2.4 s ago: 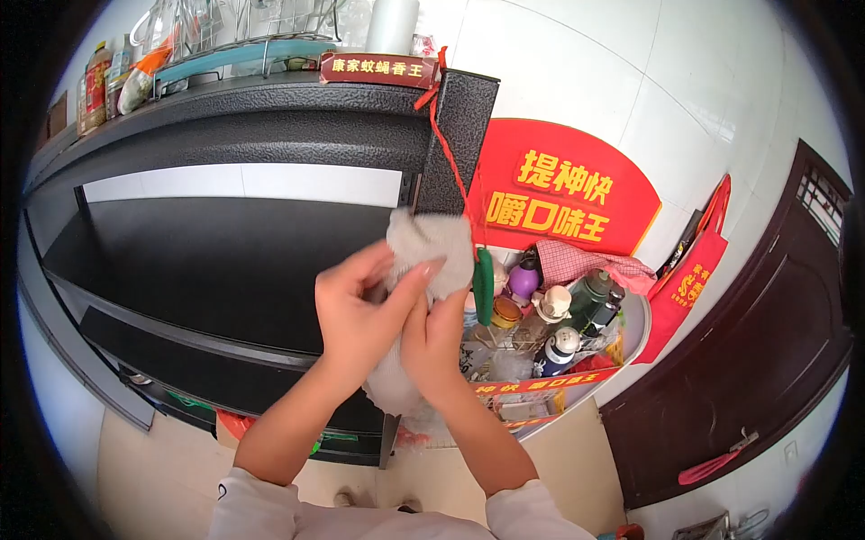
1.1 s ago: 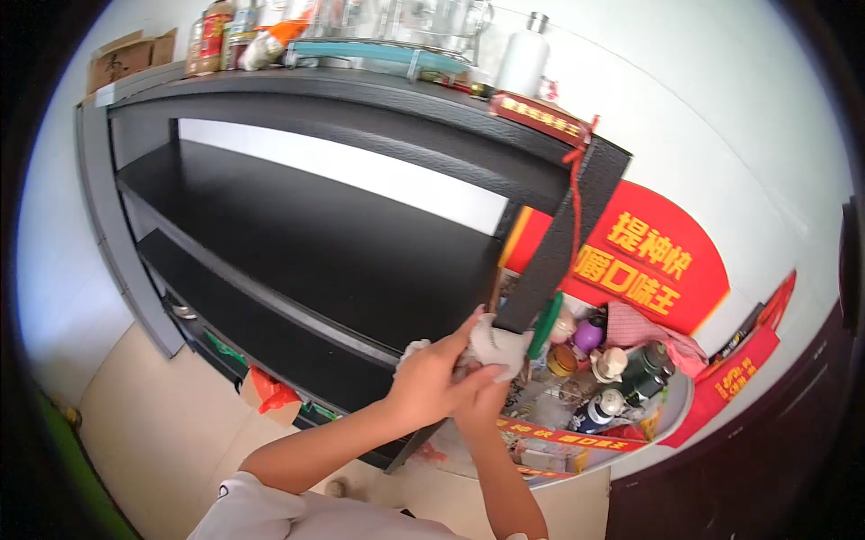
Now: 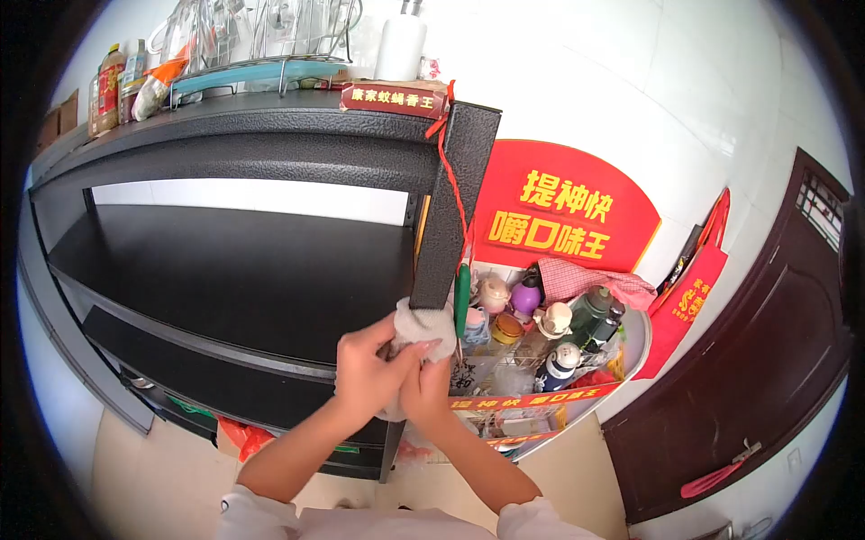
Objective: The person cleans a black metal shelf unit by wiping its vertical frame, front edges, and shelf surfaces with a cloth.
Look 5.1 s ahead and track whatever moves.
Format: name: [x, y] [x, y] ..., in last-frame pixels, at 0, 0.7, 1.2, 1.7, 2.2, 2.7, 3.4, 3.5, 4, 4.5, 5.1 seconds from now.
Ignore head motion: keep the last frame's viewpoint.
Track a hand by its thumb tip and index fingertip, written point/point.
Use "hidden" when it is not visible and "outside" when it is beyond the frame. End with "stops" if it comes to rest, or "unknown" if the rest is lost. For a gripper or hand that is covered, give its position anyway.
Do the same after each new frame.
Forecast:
light gray cleaning cloth: [423, 333] [418, 342] [443, 246] [418, 347] [442, 238] [414, 350] [427, 293] [419, 329] [423, 327] [436, 256] [424, 322]
left hand: [421, 345]/[416, 320] [411, 356]/[407, 340] [457, 252]/[451, 232] [413, 362]/[410, 340] [454, 242]/[447, 226] [413, 364]/[408, 346] [421, 309]/[417, 292] [416, 338]/[412, 318] [415, 340]/[412, 309] [432, 269]/[429, 250] [418, 337]/[417, 308]
right hand: [409, 350]/[408, 325] [405, 354]/[411, 330] [425, 277]/[450, 245] [410, 365]/[416, 341] [431, 254]/[453, 220] [403, 366]/[409, 341] [412, 317]/[439, 284] [406, 346]/[430, 314] [409, 344]/[433, 314] [424, 280]/[451, 244] [409, 340]/[429, 311]

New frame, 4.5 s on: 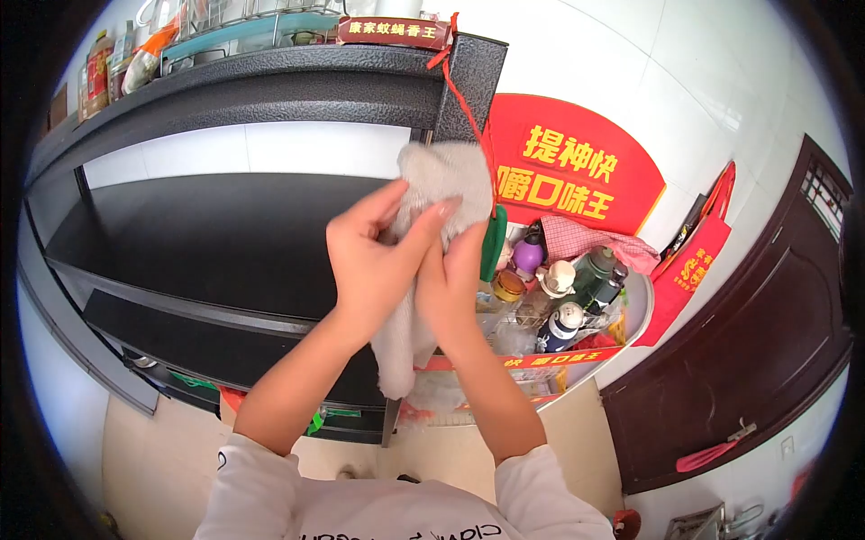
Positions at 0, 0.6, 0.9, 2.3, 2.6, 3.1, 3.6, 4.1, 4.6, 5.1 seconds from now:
light gray cleaning cloth: [438, 200] [425, 272] [445, 175] [416, 301] [425, 284] [433, 229] [424, 284] [439, 191] [420, 291] [441, 172]
left hand: [435, 212]/[431, 192] [420, 288]/[418, 257] [447, 185]/[438, 161] [412, 310]/[407, 284] [416, 296]/[412, 271] [425, 241]/[417, 217] [412, 297]/[413, 270] [437, 201]/[428, 178] [408, 307]/[403, 278] [436, 192]/[426, 165]
right hand: [426, 226]/[454, 189] [410, 293]/[430, 262] [431, 202]/[464, 166] [405, 317]/[407, 290] [406, 301]/[413, 275] [414, 257]/[434, 221] [405, 304]/[412, 277] [422, 224]/[452, 191] [407, 308]/[407, 282] [430, 202]/[461, 165]

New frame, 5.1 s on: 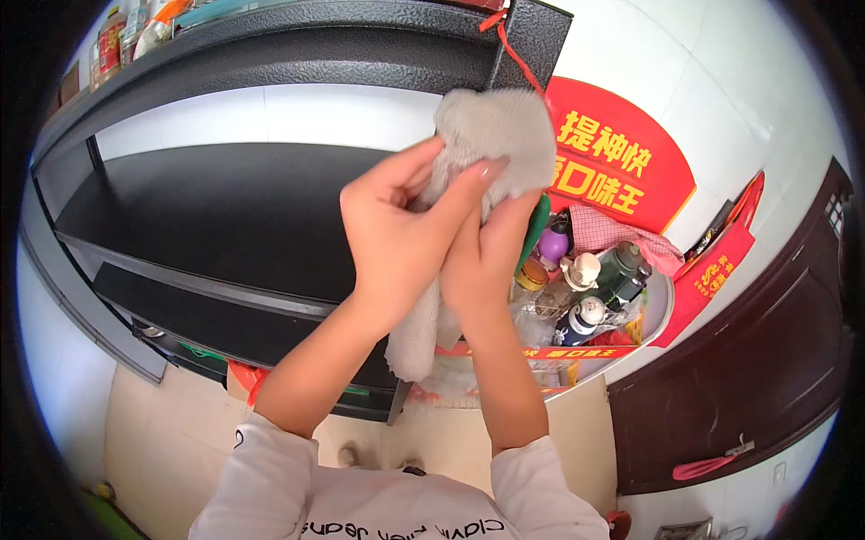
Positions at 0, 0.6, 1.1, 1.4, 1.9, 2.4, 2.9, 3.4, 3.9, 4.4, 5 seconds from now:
light gray cleaning cloth: [484, 151] [453, 269] [482, 172] [446, 276] [487, 169] [440, 287] [490, 167] [438, 287] [492, 153] [451, 277] [484, 184]
left hand: [478, 174]/[468, 142] [432, 283]/[437, 251] [468, 191]/[464, 160] [435, 287]/[432, 277] [471, 188]/[466, 146] [423, 301]/[423, 277] [472, 182]/[462, 145] [424, 300]/[421, 277] [481, 174]/[464, 129] [429, 290]/[421, 261] [463, 204]/[453, 163]
right hand: [468, 184]/[505, 145] [432, 284]/[442, 252] [460, 202]/[491, 163] [431, 293]/[434, 264] [461, 197]/[496, 156] [427, 304]/[433, 275] [461, 197]/[489, 161] [426, 302]/[430, 273] [468, 181]/[506, 132] [429, 298]/[436, 266] [456, 219]/[486, 173]

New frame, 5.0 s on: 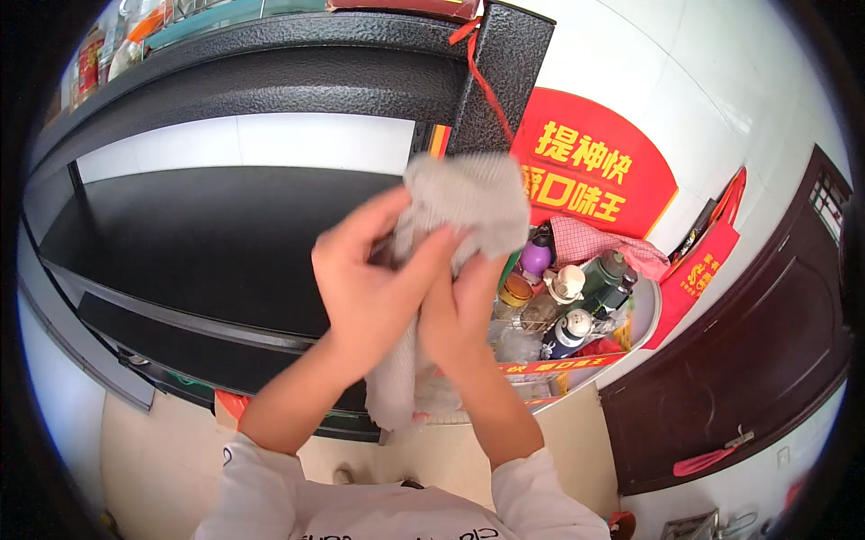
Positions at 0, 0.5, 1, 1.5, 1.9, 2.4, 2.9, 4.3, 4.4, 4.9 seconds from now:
light gray cleaning cloth: [461, 213] [420, 322] [470, 175] [429, 310] [442, 273] [450, 245] [435, 301] [261, 356] [224, 348] [311, 367]
left hand: [439, 236]/[426, 192] [406, 341]/[392, 312] [454, 199]/[440, 152] [401, 325]/[399, 300] [418, 287]/[407, 256] [427, 265]/[413, 237] [416, 313]/[406, 285] [226, 347]/[217, 344] [197, 338]/[186, 335] [274, 362]/[262, 360]
right hand: [432, 252]/[463, 201] [406, 343]/[403, 316] [439, 219]/[445, 175] [408, 332]/[414, 298] [417, 299]/[422, 261] [419, 277]/[425, 241] [410, 324]/[412, 292] [270, 354]/[283, 343] [238, 349]/[244, 338] [341, 358]/[358, 361]

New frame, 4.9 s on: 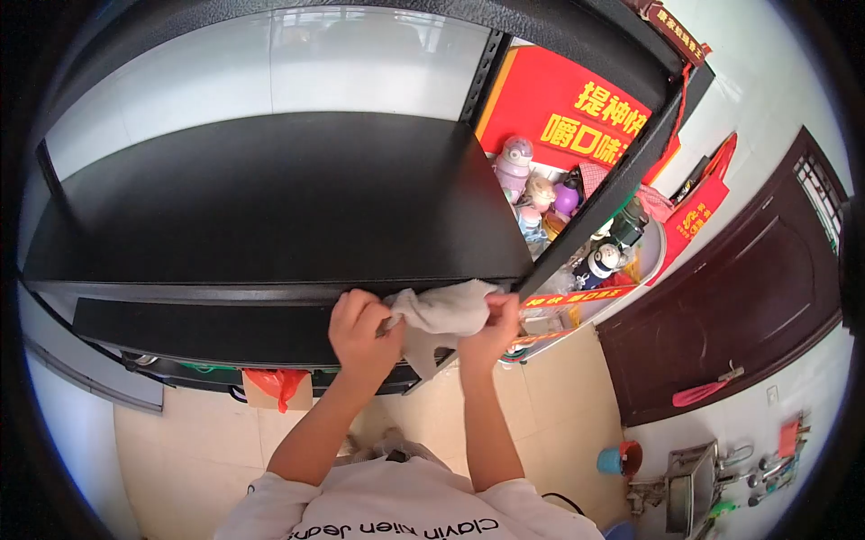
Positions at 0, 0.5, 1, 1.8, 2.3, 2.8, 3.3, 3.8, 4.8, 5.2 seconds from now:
light gray cleaning cloth: [439, 315] [416, 313] [389, 317] [234, 318] [240, 317] [188, 313] [378, 310] [478, 305] [160, 311] [195, 313]
left hand: [393, 319]/[388, 319] [375, 303]/[362, 315] [349, 301]/[335, 312] [203, 302]/[194, 311] [212, 307]/[201, 311] [176, 302]/[165, 312] [349, 308]/[335, 312] [459, 306]/[449, 302] [156, 300]/[140, 298] [197, 303]/[174, 304]
right hand: [465, 300]/[483, 299] [426, 307]/[447, 305] [395, 311]/[419, 313] [233, 315]/[261, 321] [248, 304]/[269, 314] [211, 307]/[218, 309] [419, 286]/[433, 299] [500, 294]/[522, 307] [164, 312]/[172, 304] [214, 310]/[216, 304]

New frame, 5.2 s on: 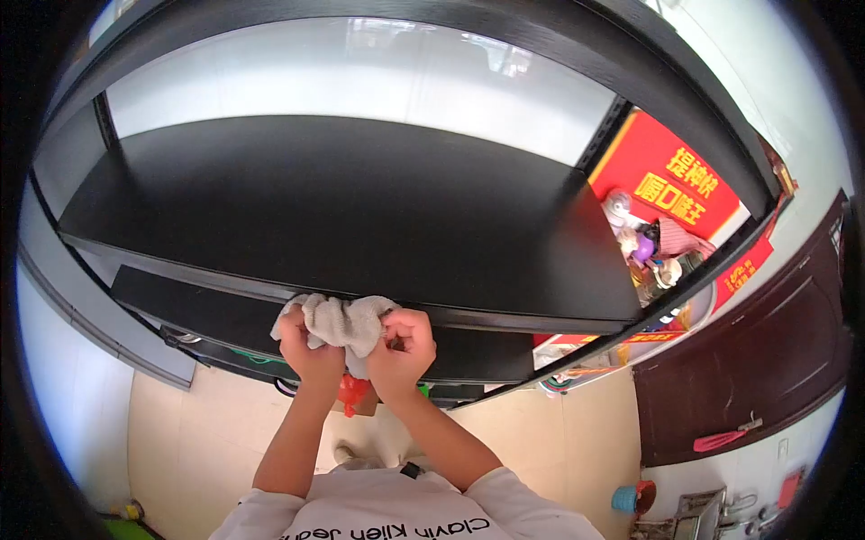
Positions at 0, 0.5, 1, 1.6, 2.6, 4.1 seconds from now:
light gray cleaning cloth: [343, 324] [543, 341] [606, 340] [471, 338] [291, 319] [204, 292]
left hand: [341, 312]/[312, 310] [526, 331]/[523, 334] [594, 336]/[596, 339] [460, 332]/[449, 326] [284, 308]/[261, 296] [203, 289]/[187, 277]
right hand: [369, 323]/[383, 319] [556, 330]/[575, 334] [617, 332]/[632, 339] [468, 332]/[503, 333] [323, 316]/[322, 309] [199, 284]/[215, 289]

